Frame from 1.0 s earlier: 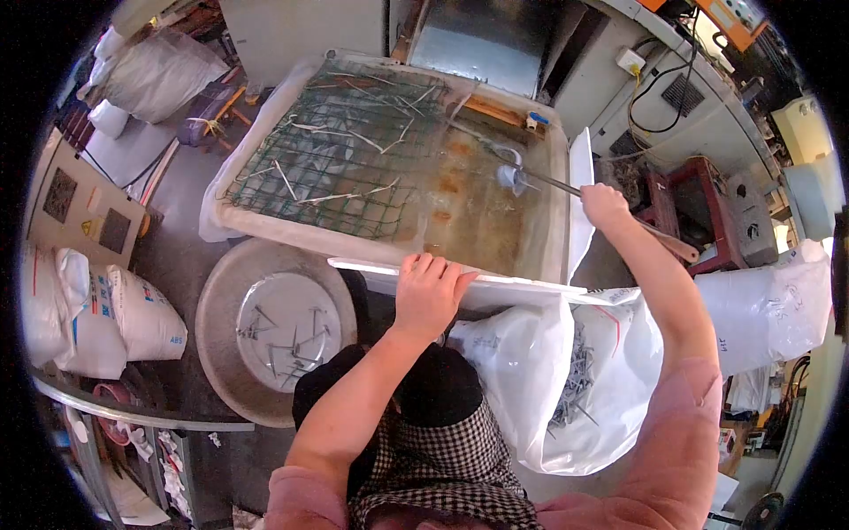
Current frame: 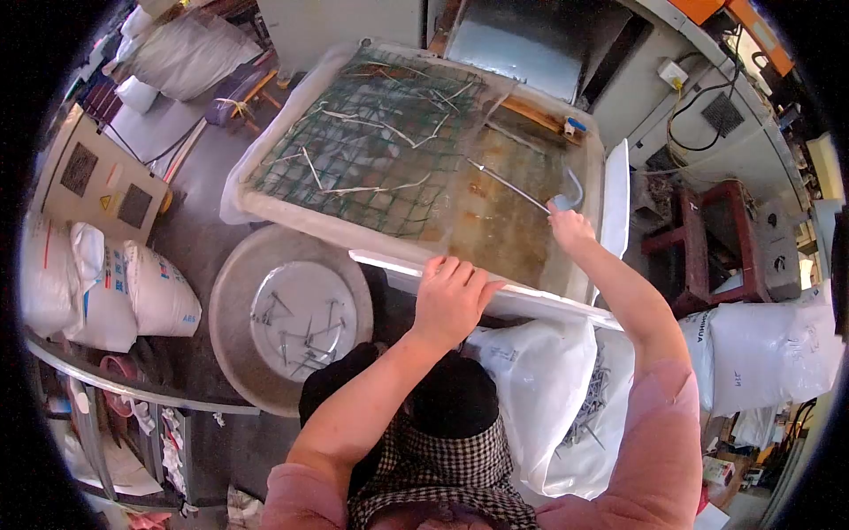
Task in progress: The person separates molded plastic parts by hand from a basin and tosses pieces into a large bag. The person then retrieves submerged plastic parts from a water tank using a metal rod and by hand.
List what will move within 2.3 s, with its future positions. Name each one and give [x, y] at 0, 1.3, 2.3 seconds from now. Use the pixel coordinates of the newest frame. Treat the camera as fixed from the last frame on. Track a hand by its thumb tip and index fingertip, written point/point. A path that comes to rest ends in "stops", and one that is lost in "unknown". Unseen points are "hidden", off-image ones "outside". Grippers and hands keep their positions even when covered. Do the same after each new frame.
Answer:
long metal rod: [557, 216] [670, 228] [664, 252]
translucent molded plastic part with curved handle: [566, 197] [572, 231] [572, 231]
right hand: [551, 220]/[550, 209] [667, 227]/[669, 229] [721, 294]/[716, 291]

